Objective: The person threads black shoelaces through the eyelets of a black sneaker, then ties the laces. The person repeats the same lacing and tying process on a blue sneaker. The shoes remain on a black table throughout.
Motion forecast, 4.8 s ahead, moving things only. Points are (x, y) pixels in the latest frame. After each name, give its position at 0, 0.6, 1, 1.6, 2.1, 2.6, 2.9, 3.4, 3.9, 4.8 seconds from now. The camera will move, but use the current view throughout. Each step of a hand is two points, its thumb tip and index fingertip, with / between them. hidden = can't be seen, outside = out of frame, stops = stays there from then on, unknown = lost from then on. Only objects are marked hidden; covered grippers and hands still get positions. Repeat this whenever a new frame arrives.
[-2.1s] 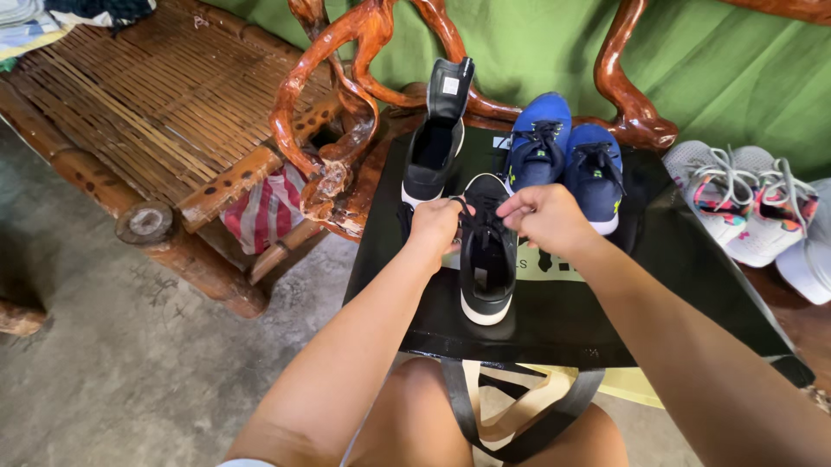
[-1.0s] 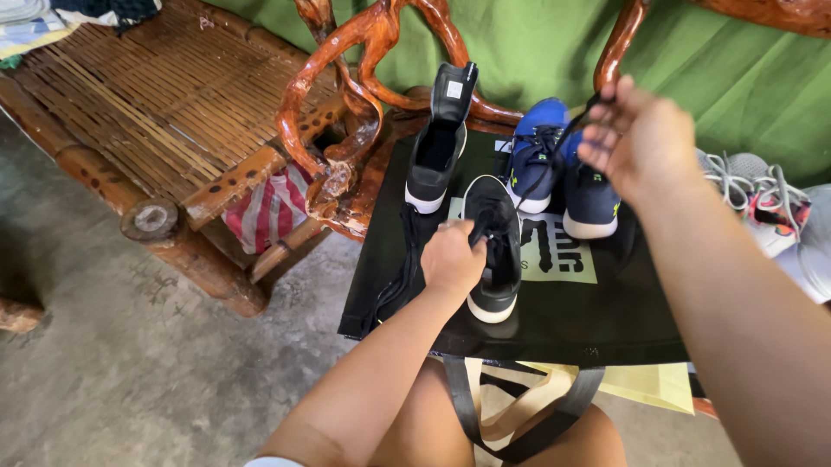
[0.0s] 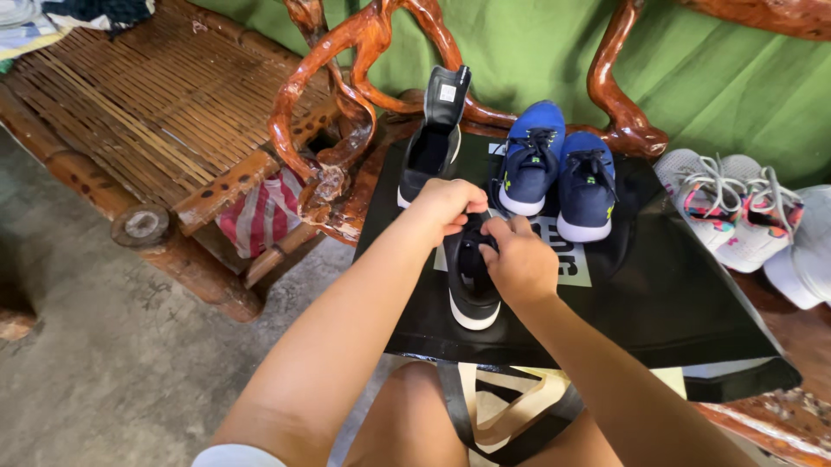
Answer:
black shoelace: (479, 231) (480, 231) (479, 231) (468, 221) (526, 227) (512, 242) (491, 232) (480, 220) (480, 233) (488, 233)
left hand: (479, 194)/(478, 203) (468, 241)/(472, 232) (477, 218)/(475, 227) (457, 62)/(454, 82) (471, 247)/(455, 233) (535, 162)/(533, 187) (466, 235)/(444, 235) (464, 270)/(456, 275) (472, 257)/(458, 270) (474, 258)/(458, 257)
right hand: (484, 250)/(488, 233) (497, 222)/(492, 238) (493, 230)/(504, 221) (495, 226)/(491, 231) (621, 168)/(608, 179) (570, 235)/(576, 243) (502, 186)/(495, 184) (474, 165)/(467, 160) (484, 208)/(473, 202) (479, 185)/(480, 185)

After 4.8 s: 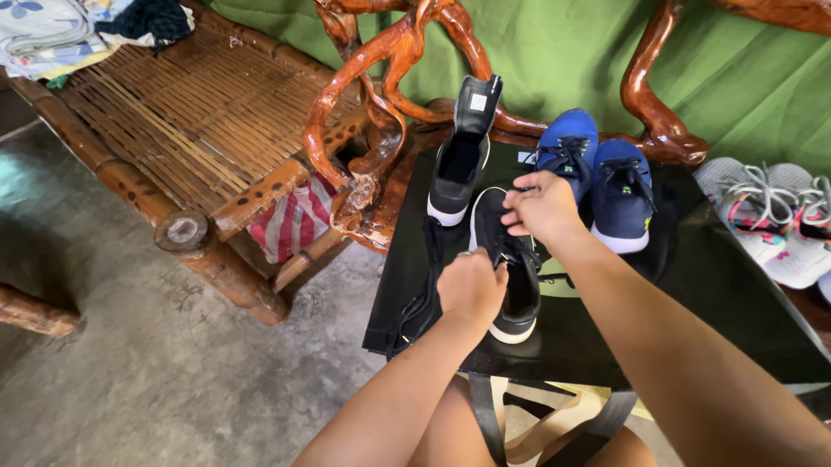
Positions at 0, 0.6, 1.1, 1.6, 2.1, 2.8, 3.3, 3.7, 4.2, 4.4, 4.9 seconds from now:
black sneaker with white sole: (510, 267) (507, 274) (519, 223) (520, 273) (530, 275) (524, 271) (535, 257) stops
black shoelace: (514, 243) (495, 256) (414, 228) (516, 243) (541, 245) (503, 243) (534, 241) (544, 229) (549, 233) (545, 233) (531, 238)
left hand: (501, 268)/(484, 267) (500, 268)/(486, 261) (513, 271)/(506, 271) (519, 263)/(495, 242) (520, 259)/(523, 237) (468, 225)/(469, 199) (550, 273)/(526, 269) (544, 277)/(530, 275) (538, 276)/(525, 273) stops
right hand: (506, 194)/(507, 195) (500, 250)/(495, 248) (385, 191)/(377, 183) (530, 243)/(534, 242) (542, 225)/(560, 249) (534, 249)/(545, 259) (545, 226)/(543, 239) (557, 194)/(562, 208) (572, 196)/(564, 178) (563, 226)/(569, 220) (553, 232)/(548, 236)

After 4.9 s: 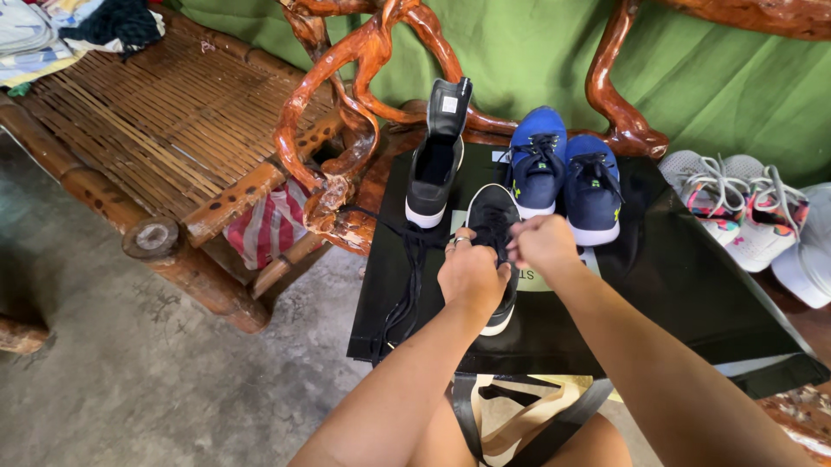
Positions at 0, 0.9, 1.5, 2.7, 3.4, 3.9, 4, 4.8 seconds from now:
black sneaker with white sole: (496, 253) (492, 270) stops
left hand: (506, 272)/(494, 266) (483, 251)/(473, 229) (474, 243)/(470, 235) (474, 247)/(467, 243) (492, 246)/(486, 239) (481, 243)/(486, 241) (482, 245)/(486, 241) (475, 247)/(480, 241)
right hand: (520, 227)/(516, 230) (496, 246)/(505, 234) (502, 245)/(499, 231) (487, 217)/(496, 219) (504, 237)/(507, 249) (513, 222)/(512, 241) (507, 222)/(513, 239) (498, 234)/(510, 240)

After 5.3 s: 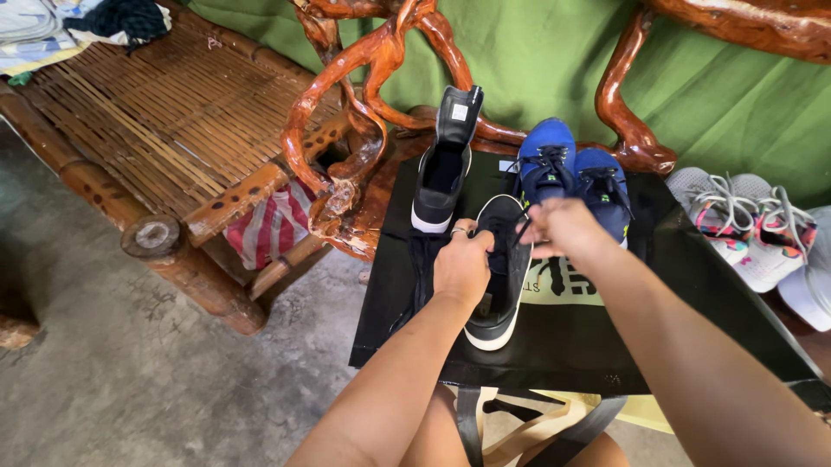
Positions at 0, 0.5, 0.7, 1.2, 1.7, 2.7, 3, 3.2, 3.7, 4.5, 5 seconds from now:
black sneaker with white sole: (501, 272) (503, 272) (502, 273) (508, 273) (505, 274) (499, 236) (509, 267) (502, 277) (498, 276) (496, 280) (500, 274)
black shoelace: (518, 233) (511, 244) (507, 245) (535, 236) (516, 241) (523, 236) (552, 236) (547, 238) (506, 245) (485, 241) (511, 231)
left hand: (481, 255)/(488, 250) (484, 253)/(491, 248) (487, 254)/(493, 248) (485, 257)/(494, 249) (487, 259)/(498, 250) (524, 258)/(510, 262) (524, 258)/(504, 254) (521, 246)/(501, 247) (497, 263)/(490, 240) (483, 259)/(474, 244) (475, 264)/(467, 253)
right hand: (534, 212)/(529, 222) (521, 253)/(521, 246) (514, 254)/(510, 251) (562, 194)/(559, 201) (514, 250)/(519, 250) (538, 218)/(534, 219) (582, 169)/(577, 174) (590, 178)/(592, 189) (512, 266)/(516, 234) (493, 236)/(484, 230) (498, 193)/(509, 210)

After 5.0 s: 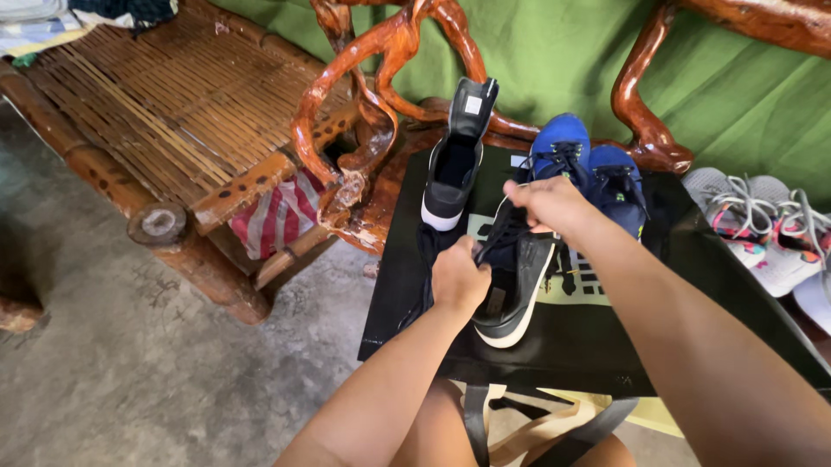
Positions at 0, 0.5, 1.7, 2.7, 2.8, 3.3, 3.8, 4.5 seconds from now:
black sneaker with white sole: (510, 272) (488, 268) (501, 264) (493, 271) (490, 272) (497, 270) stops
black shoelace: (522, 230) (528, 253) (537, 256) (524, 275) (523, 279) (529, 265) (528, 265) (526, 273)
left hand: (485, 262)/(477, 250) (482, 246)/(477, 237) (487, 250)/(486, 242) (481, 248)/(479, 246) (479, 249)/(480, 246) (487, 247)/(480, 237) (481, 240)/(477, 235) (480, 249)/(489, 243)
right hand: (510, 190)/(521, 208) (507, 228)/(507, 214) (549, 191)/(546, 190) (489, 219)/(482, 225) (489, 220)/(483, 226) (498, 183)/(492, 176) (510, 221)/(508, 215) (519, 214)/(529, 210)

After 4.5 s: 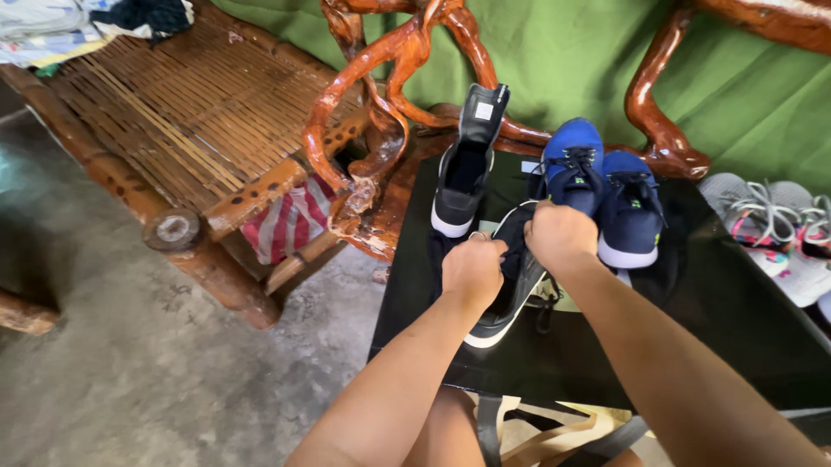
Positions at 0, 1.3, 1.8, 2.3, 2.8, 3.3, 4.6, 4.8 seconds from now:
black shoelace: (543, 283) (560, 234) (543, 259) (561, 232) (548, 264) (553, 275) (532, 254) (538, 256)
right hand: (535, 222)/(546, 219) (587, 163)/(582, 163) (526, 249)/(535, 237) (568, 165)/(562, 168) (519, 244)/(521, 237) (521, 245)/(517, 240) (529, 225)/(536, 234) (535, 232)/(549, 243)

